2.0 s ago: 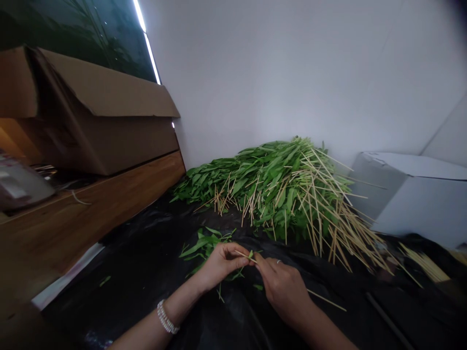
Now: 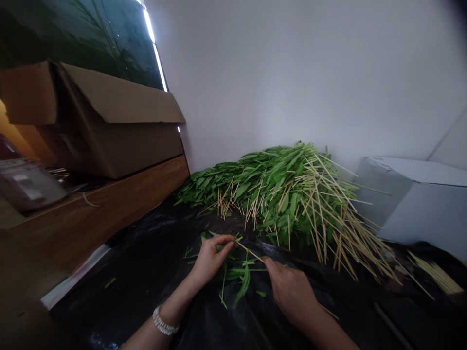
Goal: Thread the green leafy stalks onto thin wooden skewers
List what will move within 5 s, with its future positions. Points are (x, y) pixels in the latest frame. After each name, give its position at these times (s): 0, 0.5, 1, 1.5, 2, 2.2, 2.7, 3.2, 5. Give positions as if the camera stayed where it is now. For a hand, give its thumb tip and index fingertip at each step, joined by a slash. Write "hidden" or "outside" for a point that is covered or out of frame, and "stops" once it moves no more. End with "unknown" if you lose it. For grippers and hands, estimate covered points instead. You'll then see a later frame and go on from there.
thin wooden skewer: (281, 274) (279, 273) (279, 272) (279, 272) (278, 273) (280, 274) (291, 278) (281, 276) hidden
red plastic bag of leafy greens: hidden (54, 270) (54, 270) (54, 270) outside outside outside (1, 302) outside
left hand: (234, 242)/(238, 241) (235, 240)/(238, 239) (234, 244)/(238, 238) (186, 303)/(202, 281) (125, 232)/(132, 214) (127, 241)/(138, 225) (161, 228)/(160, 208) (190, 253)/(193, 233) outside
right hand: (277, 272)/(264, 264) (275, 272)/(262, 263) (277, 271)/(265, 263) (279, 272)/(266, 264) (279, 273)/(265, 265) (278, 272)/(266, 266) (275, 268)/(267, 266) (274, 268)/(267, 266) (131, 207)/(132, 173)

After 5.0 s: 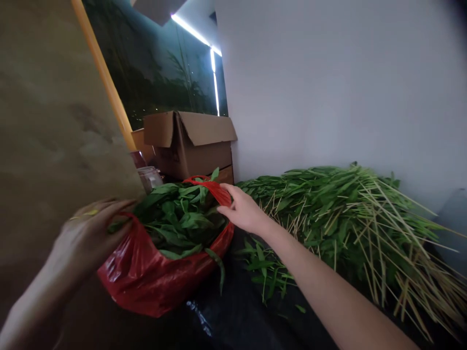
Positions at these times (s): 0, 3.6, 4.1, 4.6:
bunch of green leafy stalks: hidden (288, 197) (275, 234) (265, 268)
left hand: (133, 215)/(135, 201) (211, 228)/(215, 223) (239, 286)/(247, 271) (228, 302)/(236, 286)
right hand: (219, 208)/(219, 185) (292, 175)/(294, 176) unknown

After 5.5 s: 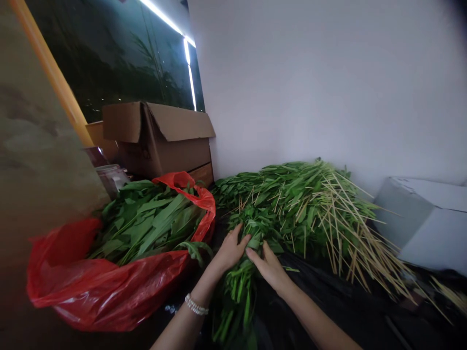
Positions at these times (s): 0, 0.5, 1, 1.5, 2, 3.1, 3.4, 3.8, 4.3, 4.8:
bunch of green leafy stalks: (247, 258) (243, 254) (253, 261) (248, 260) (252, 257) (246, 291) (252, 281) (260, 278) (253, 260) (248, 260)
left hand: (248, 235)/(242, 223) (229, 274)/(225, 250) (230, 269)/(236, 261) (221, 267)/(215, 244) (243, 254)/(236, 239) outside/(292, 339) outside/(296, 285) (279, 307)/(297, 259) (259, 246)/(257, 213) (253, 247)/(250, 222)
right hand: (249, 249)/(252, 236) (255, 249)/(244, 231) (283, 252)/(276, 251) (281, 276)/(267, 254) (261, 258)/(262, 246) (323, 311)/(288, 281) (322, 311)/(286, 280) (333, 292)/(315, 275) (332, 293)/(318, 289) (306, 284)/(303, 285)

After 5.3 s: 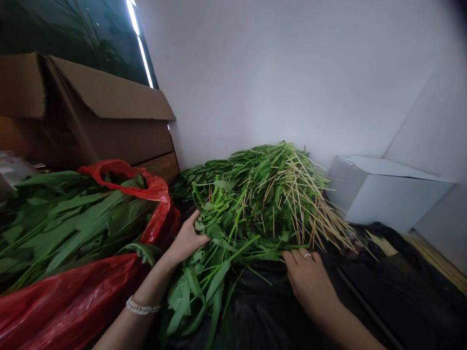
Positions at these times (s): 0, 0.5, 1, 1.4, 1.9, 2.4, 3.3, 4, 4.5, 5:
bunch of green leafy stalks: (215, 251) (224, 260) (235, 273) (237, 280) (236, 275) stops
single green leafy stalk: hidden hidden hidden hidden (271, 211) (236, 199) (238, 200) (235, 205) (231, 205) (234, 208)
left hand: (217, 236)/(214, 212) (223, 248)/(221, 211) (253, 316)/(265, 261) (223, 266)/(227, 247) (211, 216)/(217, 210) (220, 202)/(224, 202) (236, 238)/(238, 242) (217, 205)/(221, 202) (209, 203)/(211, 202) (222, 210)/(223, 207)
right hand: (293, 266)/(284, 263) (305, 305)/(297, 312) (300, 256)/(295, 255) (290, 297)/(289, 294) (313, 206)/(309, 200) (257, 191)/(255, 198) (256, 198)/(252, 207) (251, 204)/(250, 203) (249, 212)/(248, 210) (248, 211)/(247, 210)

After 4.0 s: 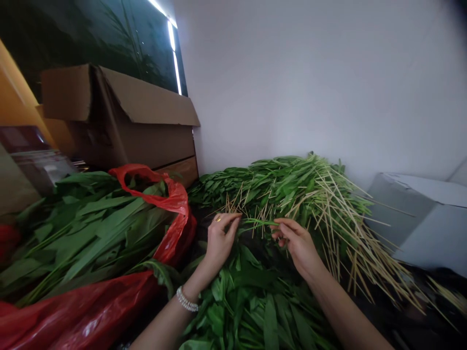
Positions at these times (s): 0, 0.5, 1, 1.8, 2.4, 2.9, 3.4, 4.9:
single green leafy stalk: (258, 223) (254, 222) (256, 226) (258, 232) (250, 225) (253, 226) (259, 232) (257, 227)
left hand: (238, 220)/(242, 217) (229, 217)/(231, 216) (243, 225)/(244, 222) (245, 233)/(249, 232) (206, 210)/(208, 210) (224, 213)/(225, 212) (248, 233)/(253, 228) (220, 213)/(225, 215)
right hand: (279, 224)/(275, 222) (275, 234)/(274, 230) (274, 232)/(272, 230) (268, 234)/(269, 232) (278, 228)/(281, 229) (273, 233)/(276, 229) (269, 233)/(270, 233) (272, 235)/(272, 236)

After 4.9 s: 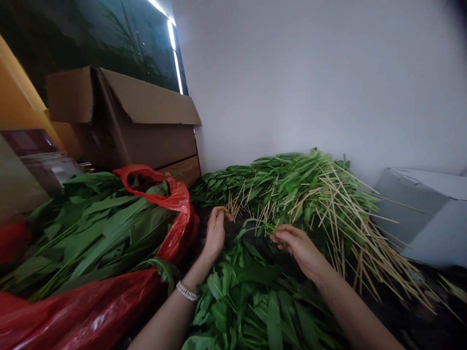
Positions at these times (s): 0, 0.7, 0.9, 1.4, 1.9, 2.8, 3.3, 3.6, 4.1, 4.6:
single green leafy stalk: (259, 225) (262, 228) (281, 257) (256, 218) (257, 224) (258, 234) (254, 235) (256, 226) (257, 228) (261, 234)
left hand: (222, 211)/(227, 213) (213, 208)/(216, 206) (219, 210)/(223, 206) (223, 226)/(227, 225) (221, 212)/(227, 208) (255, 237)/(260, 231) (248, 235)/(251, 238) (221, 211)/(226, 217) (226, 211)/(230, 215) (257, 238)/(261, 232)
right hand: (275, 232)/(275, 233) (291, 235)/(288, 234) (296, 236)/(291, 240) (279, 229)/(278, 227) (274, 229)/(272, 225) (267, 235)/(260, 232) (264, 241)/(260, 247) (274, 232)/(270, 238) (276, 228)/(269, 238) (269, 237)/(265, 247)

